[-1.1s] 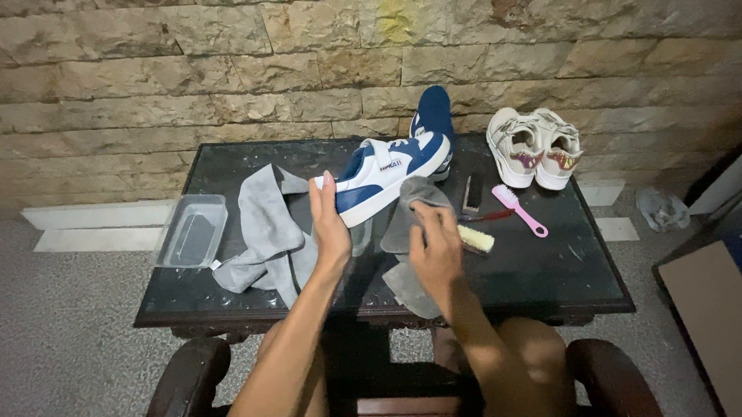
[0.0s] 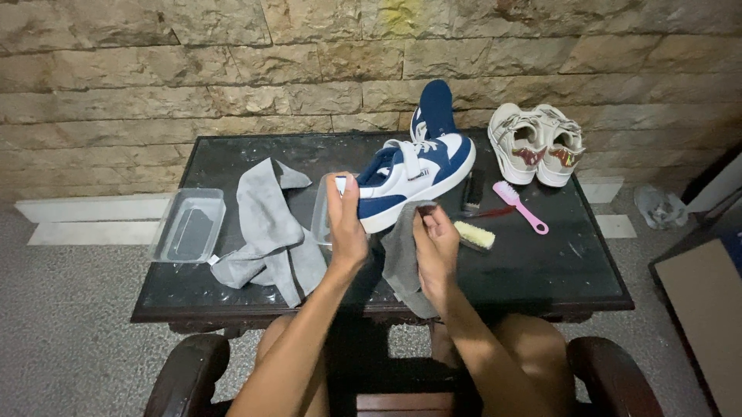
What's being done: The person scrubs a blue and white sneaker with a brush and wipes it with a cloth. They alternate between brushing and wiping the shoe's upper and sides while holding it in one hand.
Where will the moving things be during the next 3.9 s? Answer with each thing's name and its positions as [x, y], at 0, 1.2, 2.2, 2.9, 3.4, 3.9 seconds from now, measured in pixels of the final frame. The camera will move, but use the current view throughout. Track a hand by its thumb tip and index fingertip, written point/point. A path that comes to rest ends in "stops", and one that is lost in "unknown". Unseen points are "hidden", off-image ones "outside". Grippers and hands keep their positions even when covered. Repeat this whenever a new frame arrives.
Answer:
left hand: [351, 181]/[365, 186] [345, 182]/[360, 185] [352, 179]/[365, 186] [349, 178]/[362, 186] [343, 178]/[354, 184] [339, 176]/[347, 187]
right hand: [411, 209]/[411, 199] [424, 213]/[410, 229] [426, 214]/[422, 236] [440, 208]/[428, 215] [439, 203]/[435, 215] [408, 223]/[411, 231]

